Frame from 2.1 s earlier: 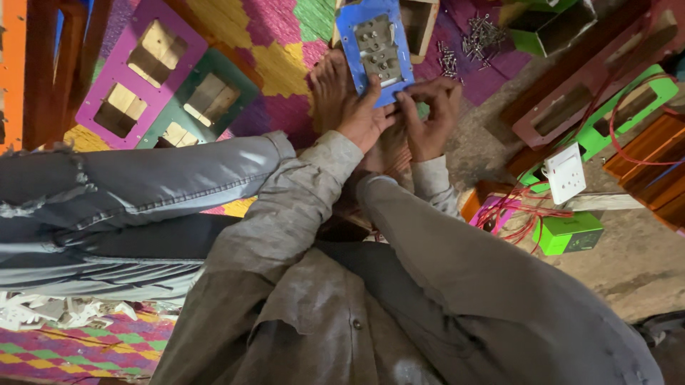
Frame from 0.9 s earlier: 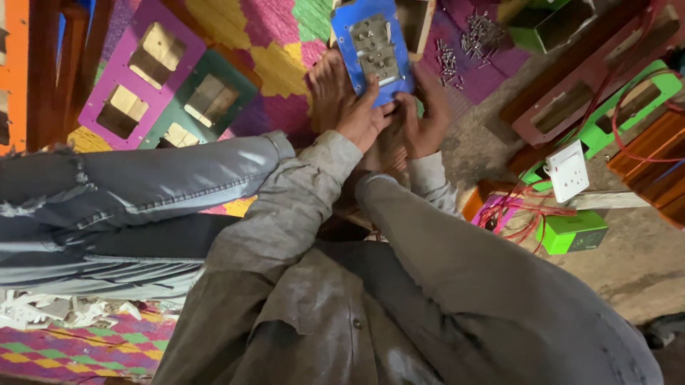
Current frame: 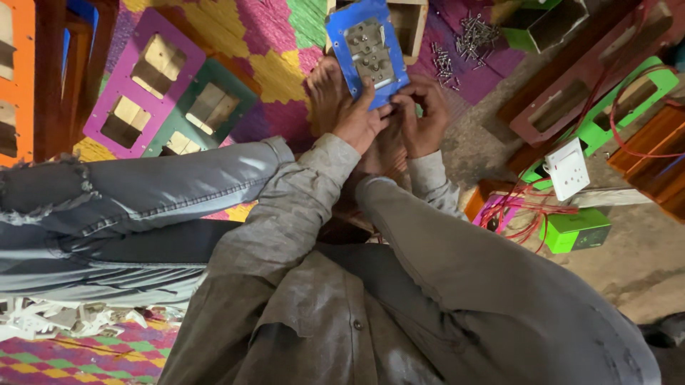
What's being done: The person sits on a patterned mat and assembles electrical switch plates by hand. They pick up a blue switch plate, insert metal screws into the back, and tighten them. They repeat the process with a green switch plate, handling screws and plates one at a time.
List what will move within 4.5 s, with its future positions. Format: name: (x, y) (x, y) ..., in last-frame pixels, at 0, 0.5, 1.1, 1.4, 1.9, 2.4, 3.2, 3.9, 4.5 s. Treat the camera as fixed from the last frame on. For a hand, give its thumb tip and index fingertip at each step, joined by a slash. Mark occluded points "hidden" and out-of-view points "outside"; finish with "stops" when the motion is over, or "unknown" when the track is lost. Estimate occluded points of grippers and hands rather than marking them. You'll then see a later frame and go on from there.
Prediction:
blue switch plate with white socket: (367, 52) (403, 45) (361, 57) (362, 55) (380, 55) (444, 235) hidden (601, 266) (581, 215)
left hand: (367, 80)/(381, 71) (412, 120)/(385, 65) (368, 69)/(368, 48) (371, 69)/(370, 49) (396, 74)/(400, 43) (488, 304)/(519, 226) outside (589, 326)/(602, 270) (514, 241)/(670, 265)
right hand: (400, 95)/(404, 86) (400, 88)/(415, 55) (453, 77)/(458, 73) (488, 57)/(502, 59) (504, 49)/(506, 48) outside outside outside (680, 238)/(668, 221)

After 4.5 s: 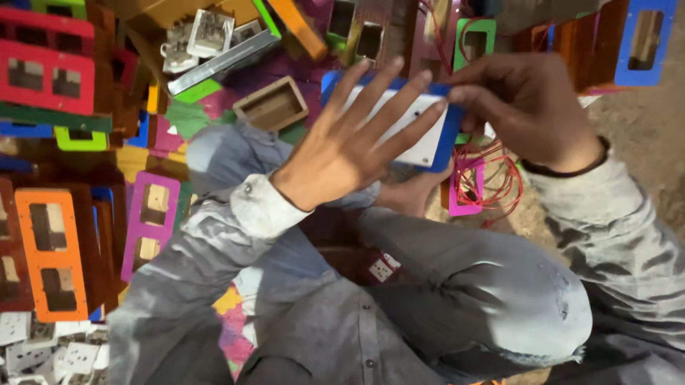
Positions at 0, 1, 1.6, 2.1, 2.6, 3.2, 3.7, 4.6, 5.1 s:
blue switch plate with white socket: (394, 120) (310, 107) (321, 109) (317, 105) (320, 107) (331, 116) (347, 119) (350, 122) (331, 116)
left hand: (388, 166)/(435, 107) (289, 98)/(321, 88) (303, 103)/(333, 92) (296, 100)/(329, 90) (298, 101)/(331, 89) (307, 107)/(338, 102) (325, 113)/(357, 114) (330, 116)/(362, 118) (310, 113)/(335, 110)
right hand: (459, 93)/(450, 91) (359, 107)/(365, 101) (360, 107)/(365, 107) (358, 109)/(362, 102) (362, 116)/(360, 103) (375, 104)/(377, 103) (371, 95)/(370, 85) (372, 100)/(374, 92) (385, 96)/(388, 90)

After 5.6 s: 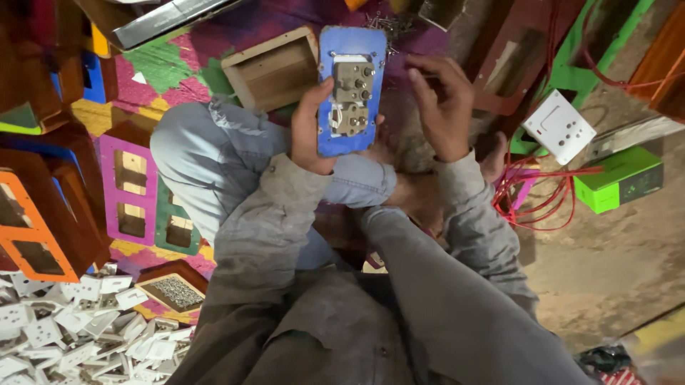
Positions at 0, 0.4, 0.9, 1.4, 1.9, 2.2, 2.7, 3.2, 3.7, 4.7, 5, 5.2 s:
blue switch plate with white socket: (351, 92) (362, 98) (368, 99) (364, 99) (369, 103) (371, 104) (368, 103) (370, 103) (370, 104) (385, 72) (362, 124) (342, 139)
left hand: (326, 83)/(358, 80) (344, 93)/(369, 82) (354, 99)/(371, 72) (343, 85)/(375, 86) (343, 89)/(376, 91) (342, 90)/(382, 91) (334, 86)/(377, 87) (335, 87)/(375, 86) (334, 89)/(378, 92) (369, 104)/(349, 58) (356, 136)/(337, 100) (339, 148)/(331, 124)
right hand: (413, 76)/(413, 62) (396, 73)/(395, 66) (400, 73)/(403, 55) (419, 75)/(423, 70) (405, 83)/(411, 68) (403, 84)/(411, 68) (396, 104)/(401, 87) (398, 107)/(412, 74) (402, 98)/(411, 89) (393, 120)/(412, 87) (413, 126)/(402, 101) (404, 130)/(394, 120)

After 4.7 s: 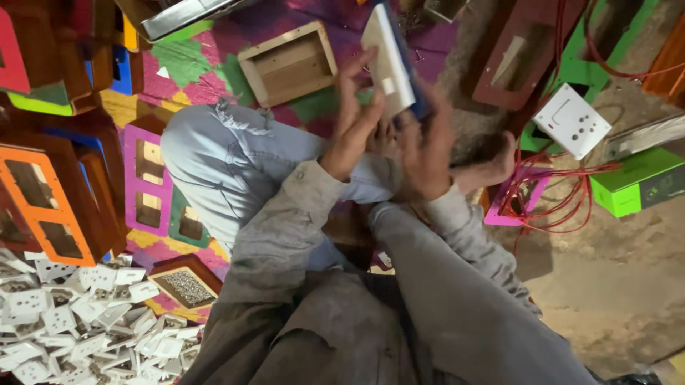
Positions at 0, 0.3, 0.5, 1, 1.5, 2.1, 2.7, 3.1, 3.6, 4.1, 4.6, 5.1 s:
blue switch plate with white socket: (394, 64) (371, 115) (351, 131) (351, 100) (365, 119) (369, 126) (371, 122) (371, 120) (373, 120) (379, 118) (383, 94) (382, 110)
left hand: (378, 95)/(360, 53) (364, 125)/(347, 91) (348, 137)/(341, 115) (347, 104)/(340, 87) (359, 129)/(349, 108) (364, 133)/(357, 115) (369, 133)/(350, 103) (370, 132)/(352, 105) (372, 129)/(354, 103) (378, 132)/(359, 106) (394, 146)/(345, 59) (393, 161)/(382, 79)
right hand: (401, 111)/(420, 79) (420, 117)/(410, 94) (412, 123)/(403, 114) (423, 70)/(426, 61) (461, 94)/(463, 87) (426, 111)/(430, 109) (412, 111)/(442, 83) (411, 107)/(433, 78) (415, 107)/(431, 78) (419, 102)/(442, 76) (409, 109)/(419, 107) (404, 123)/(404, 113)

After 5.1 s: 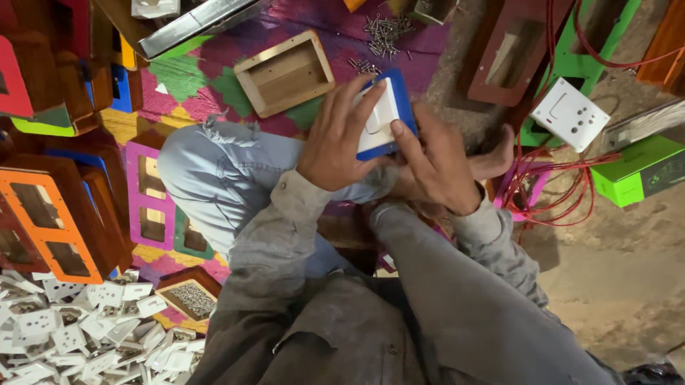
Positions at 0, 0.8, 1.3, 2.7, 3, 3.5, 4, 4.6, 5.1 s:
blue switch plate with white socket: (380, 113) (309, 91) (317, 92) (329, 98) (345, 103) (353, 107) (356, 112) (358, 113) (362, 113)
left hand: (393, 163)/(378, 83) (265, 93)/(317, 58) (275, 92)/(330, 63) (281, 86)/(346, 64) (295, 88)/(359, 81) (302, 89)/(369, 90) (305, 93)/(364, 91) (304, 93)/(372, 91) (305, 94)/(375, 93)
right hand: (402, 125)/(402, 115) (403, 73)/(405, 64) (400, 60)/(404, 53) (411, 60)/(417, 59) (398, 81)/(404, 77) (386, 81)/(388, 70) (383, 86)/(387, 72) (391, 100)/(394, 89) (396, 105)/(399, 78)

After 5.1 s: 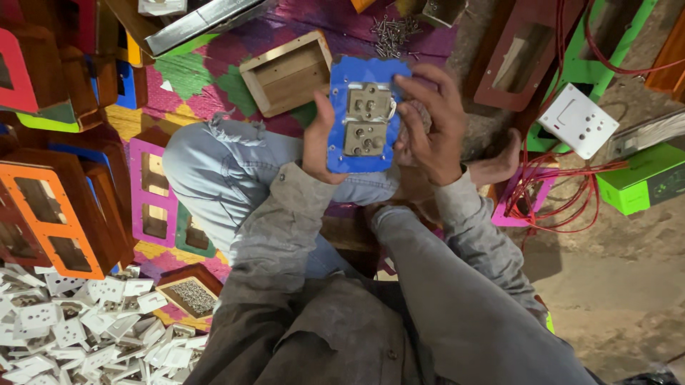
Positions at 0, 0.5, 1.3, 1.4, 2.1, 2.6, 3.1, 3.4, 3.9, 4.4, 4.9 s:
blue switch plate with white socket: (367, 114) (368, 117) (368, 120) (368, 119) (346, 118) (339, 116) (350, 122) (353, 124) stops
left hand: (311, 95)/(381, 95) (314, 97)/(385, 100) (316, 99)/(384, 104) (314, 101)/(379, 101) (341, 95)/(349, 89) (337, 93)/(342, 90) (349, 100)/(354, 99) (355, 104)/(359, 105) (363, 108)/(362, 105) (364, 110)/(360, 106) (365, 112)/(359, 100)
right hand: (401, 107)/(406, 81) (406, 110)/(407, 87) (405, 108)/(408, 92) (405, 105)/(408, 95) (369, 146)/(378, 103) (415, 66)/(422, 54) (419, 61)/(427, 52) (418, 81)/(417, 82) (396, 98)/(400, 93) (387, 100)/(396, 88) (387, 104)/(389, 79)

